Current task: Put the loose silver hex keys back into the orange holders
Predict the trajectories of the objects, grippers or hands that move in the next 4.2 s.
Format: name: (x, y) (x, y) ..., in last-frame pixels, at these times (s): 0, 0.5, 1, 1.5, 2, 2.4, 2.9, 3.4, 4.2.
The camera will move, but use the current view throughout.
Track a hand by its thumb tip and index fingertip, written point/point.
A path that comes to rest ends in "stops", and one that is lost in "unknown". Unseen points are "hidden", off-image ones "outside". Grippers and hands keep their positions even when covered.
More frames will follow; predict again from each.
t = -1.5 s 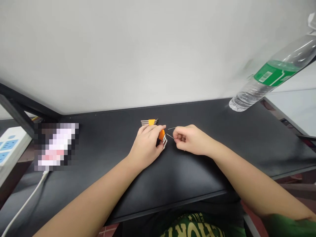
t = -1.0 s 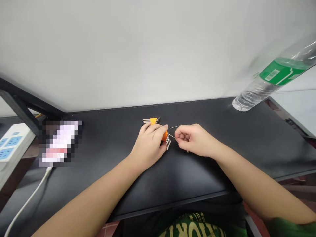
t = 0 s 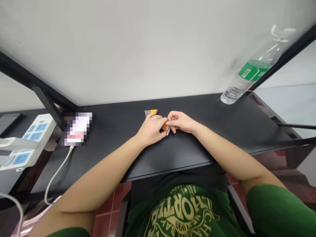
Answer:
orange hex key holder: (165, 126) (166, 122) (162, 121) (165, 125) (165, 124) (165, 124) (165, 125) (168, 126) (163, 121)
silver hex key: (172, 116) (174, 116) (176, 121) (172, 122) (172, 123) (171, 123) (171, 123) (171, 122) hidden
left hand: (166, 130)/(168, 122) (166, 128)/(168, 117) (163, 125)/(166, 115) (165, 128)/(169, 119) (165, 129)/(169, 119) (164, 129)/(168, 120) (164, 128)/(169, 120) (167, 129)/(171, 121) (164, 126)/(166, 116)
right hand: (166, 123)/(170, 121) (177, 116)/(175, 113) (179, 126)/(179, 126) (173, 127)/(173, 126) (175, 128)/(176, 127) (174, 127)/(175, 126) (174, 127)/(176, 127) (172, 121)/(175, 122) (161, 123)/(163, 119)

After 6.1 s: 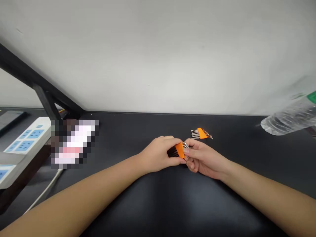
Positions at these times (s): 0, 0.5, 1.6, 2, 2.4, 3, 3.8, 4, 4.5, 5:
orange hex key holder: (180, 150) (177, 153) (173, 145) (178, 148) (180, 154) (171, 144) (172, 143) (174, 144) (179, 144) (168, 135)
large silver hex key: hidden (184, 146) (186, 139) (189, 137) stops
long silver hex key: hidden hidden hidden hidden (187, 149) (184, 140) (190, 137) stops
left hand: (185, 162)/(183, 152) (179, 162)/(180, 149) (175, 154)/(174, 147) (180, 157)/(177, 149) (182, 161)/(181, 153) (171, 150)/(170, 146) (173, 149)/(174, 141) (176, 152)/(175, 143) (181, 152)/(176, 147) (172, 142)/(169, 138)
right hand: (183, 149)/(187, 151) (183, 149)/(182, 153) (194, 142)/(190, 139) (193, 146)/(187, 141) (187, 153)/(182, 151) (193, 145)/(191, 144) (197, 140)/(193, 140) (192, 145)/(189, 141) (187, 145)/(190, 144) (191, 139)/(195, 140)

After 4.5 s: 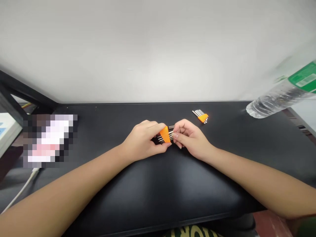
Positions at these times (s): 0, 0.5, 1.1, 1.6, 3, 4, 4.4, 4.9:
orange hex key holder: (165, 134) (155, 126) (156, 127) (156, 127) (156, 125) (165, 137) (164, 134) (160, 129)
large silver hex key: (172, 126) (172, 126) (172, 126) (172, 126) (184, 122) (170, 129) (166, 126) (162, 123)
thin silver hex key: hidden (175, 135) (169, 141) stops
left hand: (167, 142)/(162, 137) (158, 133)/(156, 129) (159, 135)/(157, 130) (159, 134)/(158, 129) (157, 132)/(161, 120) (166, 145)/(168, 135) (166, 143)/(165, 135) (163, 137)/(161, 132)
right hand: (172, 134)/(176, 134) (177, 128)/(181, 129) (177, 132)/(179, 134) (180, 133)/(179, 135) (193, 124)/(192, 126) (182, 132)/(173, 131) (186, 125)/(181, 123) (187, 124)/(185, 127)

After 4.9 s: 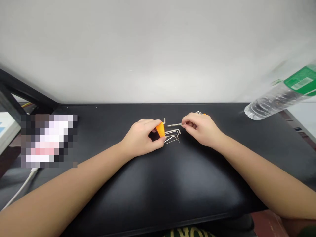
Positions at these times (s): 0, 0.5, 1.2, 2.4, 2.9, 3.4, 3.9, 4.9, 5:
orange hex key holder: (160, 130) (161, 132) (164, 134) (163, 132) (162, 133) (162, 135) (165, 138) (161, 131) (162, 132)
large silver hex key: (162, 122) (164, 125) (166, 126) (165, 125) (164, 125) (165, 128) (169, 130) (164, 124) (164, 124)
long silver hex key: (175, 124) (172, 127) (167, 130) (166, 128) (166, 129) (167, 130) (166, 129) stops
silver hex key: (173, 131) (173, 131) (173, 131) (172, 131) (173, 131) (172, 132) (169, 136) (165, 129) (166, 130)
left hand: (163, 137)/(161, 132) (164, 140)/(161, 136) (166, 142)/(163, 137) (165, 140)/(162, 134) (165, 140)/(161, 135) (166, 142)/(163, 135) (171, 146)/(164, 139) (169, 139)/(163, 129) (169, 140)/(164, 129)
right hand: (187, 125)/(185, 128) (185, 126)/(179, 131) (183, 129)/(179, 128) (182, 132)/(179, 135) (184, 131)/(179, 135) (184, 132)/(178, 135) (176, 141)/(169, 143) (185, 135)/(186, 137) (183, 136)/(183, 140)

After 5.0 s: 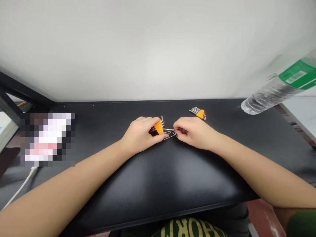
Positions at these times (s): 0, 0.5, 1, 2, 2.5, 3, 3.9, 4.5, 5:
orange hex key holder: (159, 128) (160, 129) (159, 131) (161, 128) (160, 128) (162, 133) (161, 129) stops
small silver hex key: (170, 132) (170, 132) (173, 130) (178, 126) (169, 133) (169, 133) (165, 131) stops
right hand: (180, 131)/(180, 135) (180, 130)/(178, 134) (180, 131)/(171, 135) (185, 128)/(185, 130) (180, 134)/(179, 138) (179, 137)/(174, 138) (174, 132)/(172, 133) (180, 132)/(179, 134) (179, 131)/(174, 134)

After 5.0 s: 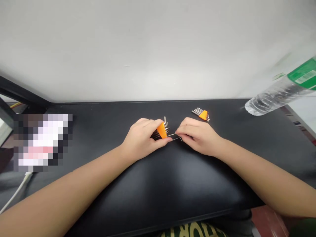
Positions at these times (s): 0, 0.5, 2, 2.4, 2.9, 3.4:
orange hex key holder: (162, 131) (162, 131) (165, 135) (163, 132) (164, 134) (167, 136)
large silver hex key: (164, 122) (164, 122) (168, 126) (166, 124) (166, 125) (169, 128)
right hand: (182, 134)/(177, 138) (183, 133)/(177, 136) (180, 138)/(178, 137) (187, 143)/(187, 146) (177, 139)/(176, 143) (178, 146)/(172, 148)

